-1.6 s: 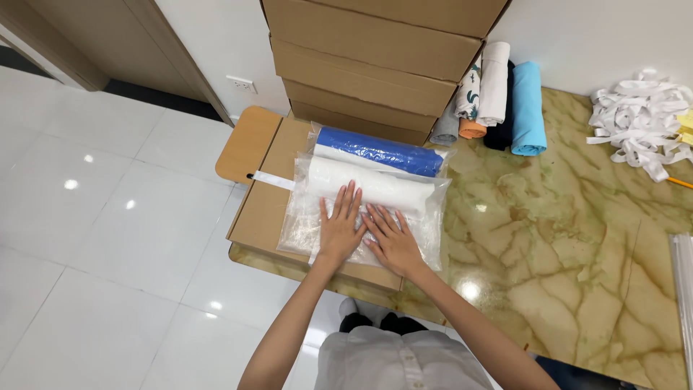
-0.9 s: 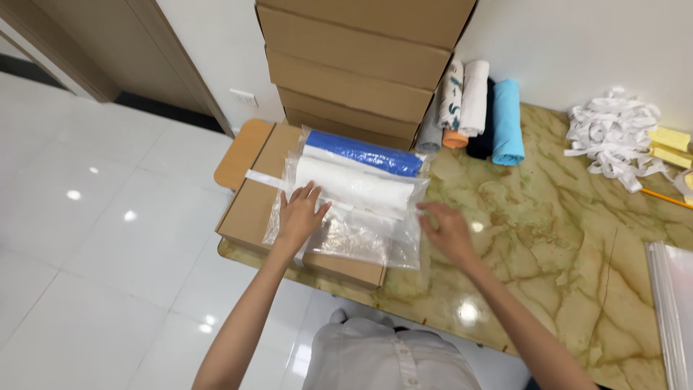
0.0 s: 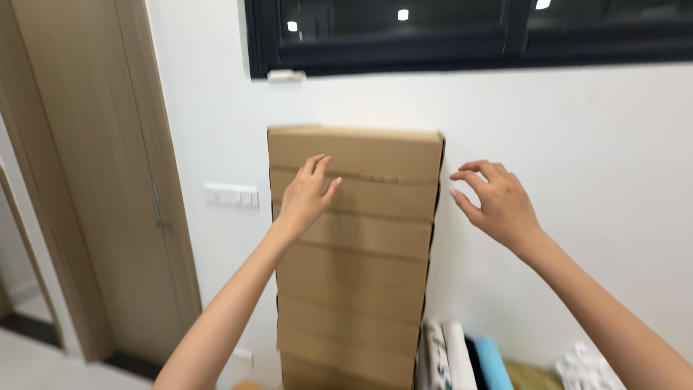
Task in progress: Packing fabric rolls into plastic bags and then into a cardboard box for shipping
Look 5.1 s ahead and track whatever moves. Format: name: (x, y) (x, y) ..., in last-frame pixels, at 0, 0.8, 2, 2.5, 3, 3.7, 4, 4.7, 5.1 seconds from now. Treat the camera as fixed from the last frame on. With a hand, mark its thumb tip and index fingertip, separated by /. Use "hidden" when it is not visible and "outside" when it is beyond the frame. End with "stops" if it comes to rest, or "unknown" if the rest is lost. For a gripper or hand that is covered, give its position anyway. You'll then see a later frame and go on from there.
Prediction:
brown cardboard mailer box: (355, 154) (356, 152) outside outside outside outside outside outside outside
left hand: (338, 182)/(329, 161) (377, 185)/(373, 120) (534, 234)/(562, 225) outside outside outside outside (483, 358)/(473, 331) (442, 321)/(434, 321)
right hand: (456, 193)/(456, 180) (429, 151)/(446, 125) outside outside outside outside outside (688, 337)/(682, 353) (633, 335)/(625, 342)

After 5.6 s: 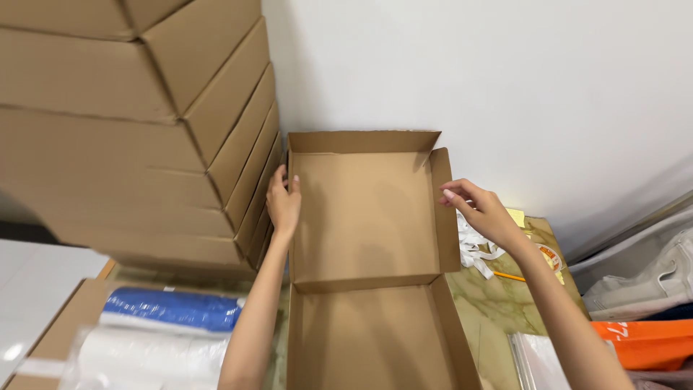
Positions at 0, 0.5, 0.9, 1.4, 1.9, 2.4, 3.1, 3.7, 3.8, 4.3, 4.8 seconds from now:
white fabric roll in clear plastic bag: (146, 363) (146, 363) (146, 363) (174, 360) (196, 349) (199, 337) (203, 346) (207, 345) (212, 345) (208, 370) (195, 347)
blue and white fabric roll in clear plastic bag: (171, 312) (171, 312) (171, 312) (171, 312) (171, 312) (171, 312) (171, 312) (193, 297) (200, 294) (189, 318) (182, 314)
left hand: (295, 180)/(284, 168) (311, 371)/(324, 350) outside outside/(89, 386) (88, 362)/(75, 357) (108, 322)/(100, 335) (108, 324)/(101, 338) (105, 324)/(122, 319) (104, 333)/(119, 327) (100, 360)/(104, 357) (97, 313)/(102, 309)
right hand: (448, 195)/(442, 190) (469, 362)/(468, 350) outside outside/(247, 382) (251, 343)/(277, 342) (250, 331)/(256, 334) (261, 318)/(283, 310) (273, 299)/(276, 299) (276, 293)/(277, 293) (271, 312)/(275, 305) (271, 308)/(275, 310)

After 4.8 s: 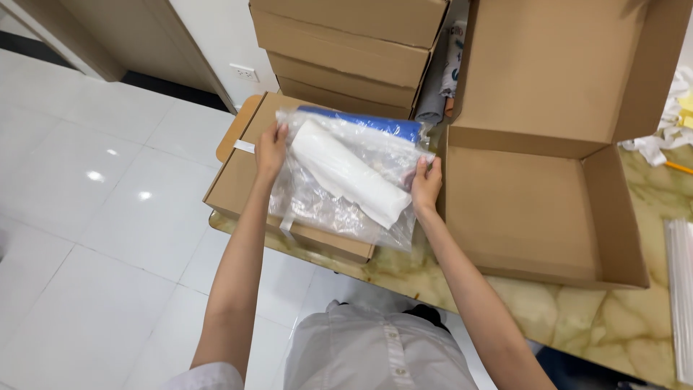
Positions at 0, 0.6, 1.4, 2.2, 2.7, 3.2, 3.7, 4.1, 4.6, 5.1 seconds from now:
white fabric roll in clear plastic bag: (349, 179) (333, 177) (481, 198) (517, 191) (543, 193) (515, 194) (510, 197) stops
left hand: (284, 127)/(283, 128) (279, 128)/(282, 135) (415, 139)/(416, 146) (455, 183)/(442, 177) (487, 173)/(473, 169) (462, 195)/(439, 178) (497, 195)/(478, 173) (524, 225)/(526, 203) (493, 216)/(487, 202) (461, 103)/(439, 110)
right hand: (422, 157)/(422, 161) (401, 196)/(404, 202) (556, 216)/(545, 230) (561, 221)/(567, 206) (612, 194)/(608, 194) (567, 240)/(579, 229) (546, 204)/(572, 192) (519, 217)/(555, 204) (594, 205)/(588, 202) (602, 220)/(605, 207)

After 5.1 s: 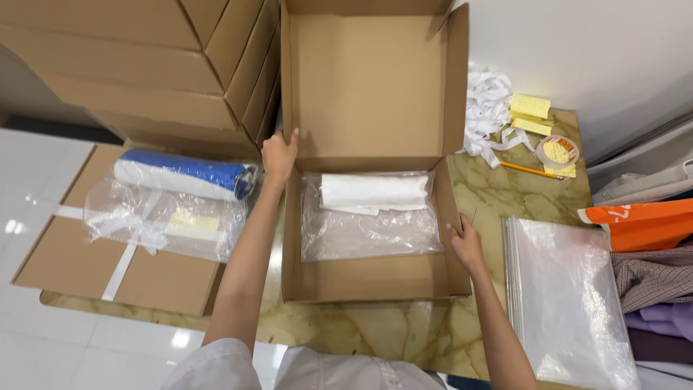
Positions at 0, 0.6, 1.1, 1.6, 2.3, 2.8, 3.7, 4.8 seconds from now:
brown cardboard mailer box: (372, 165) (374, 164) (378, 178) (381, 231) (386, 240) (388, 236) (384, 247) (385, 248)
left hand: (295, 132)/(282, 139) (291, 161)/(292, 166) (291, 181)/(290, 172) (284, 201)/(289, 194) (310, 193)/(309, 181) (315, 215)/(305, 193) (302, 246)/(294, 244) (301, 253)/(288, 274)
right hand: (448, 225)/(452, 211) (454, 218)/(455, 212) (507, 203)/(481, 186) (482, 213)/(468, 205) (462, 227)/(471, 213) (465, 255)/(476, 232) (461, 278)/(465, 279) (463, 288)/(470, 302)

